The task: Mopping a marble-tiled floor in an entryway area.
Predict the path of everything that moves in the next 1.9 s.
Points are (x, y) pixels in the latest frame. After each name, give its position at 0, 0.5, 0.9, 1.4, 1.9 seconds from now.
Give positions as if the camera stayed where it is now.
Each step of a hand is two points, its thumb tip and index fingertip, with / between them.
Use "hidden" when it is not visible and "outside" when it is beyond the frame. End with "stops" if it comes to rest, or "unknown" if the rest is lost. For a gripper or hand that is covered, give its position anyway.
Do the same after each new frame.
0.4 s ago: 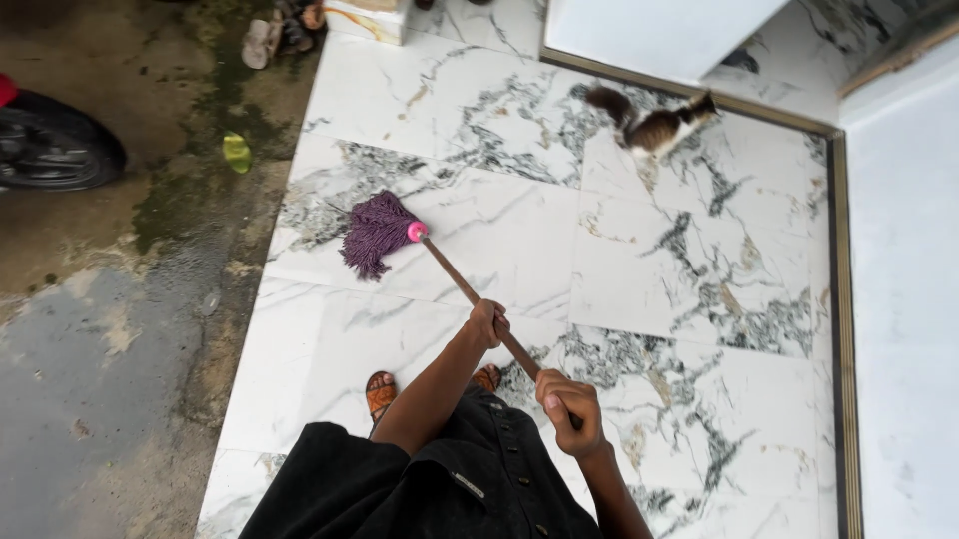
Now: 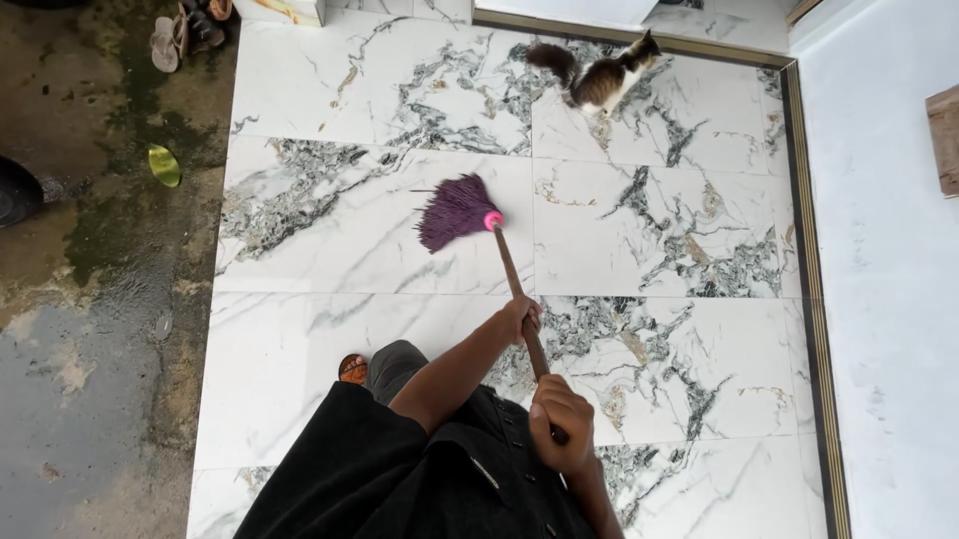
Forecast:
purple string mop with wooden handle: (506, 262) (531, 268) (423, 224) (244, 195) (185, 192)
left hand: (536, 305)/(533, 305) (546, 302)/(537, 298) (456, 259)/(442, 261) (319, 224)/(305, 234) (282, 221)/(271, 233)
right hand: (534, 403)/(542, 422) (472, 381)/(501, 384) (313, 340)/(351, 342) (186, 333)/(219, 335) (229, 303)/(261, 305)

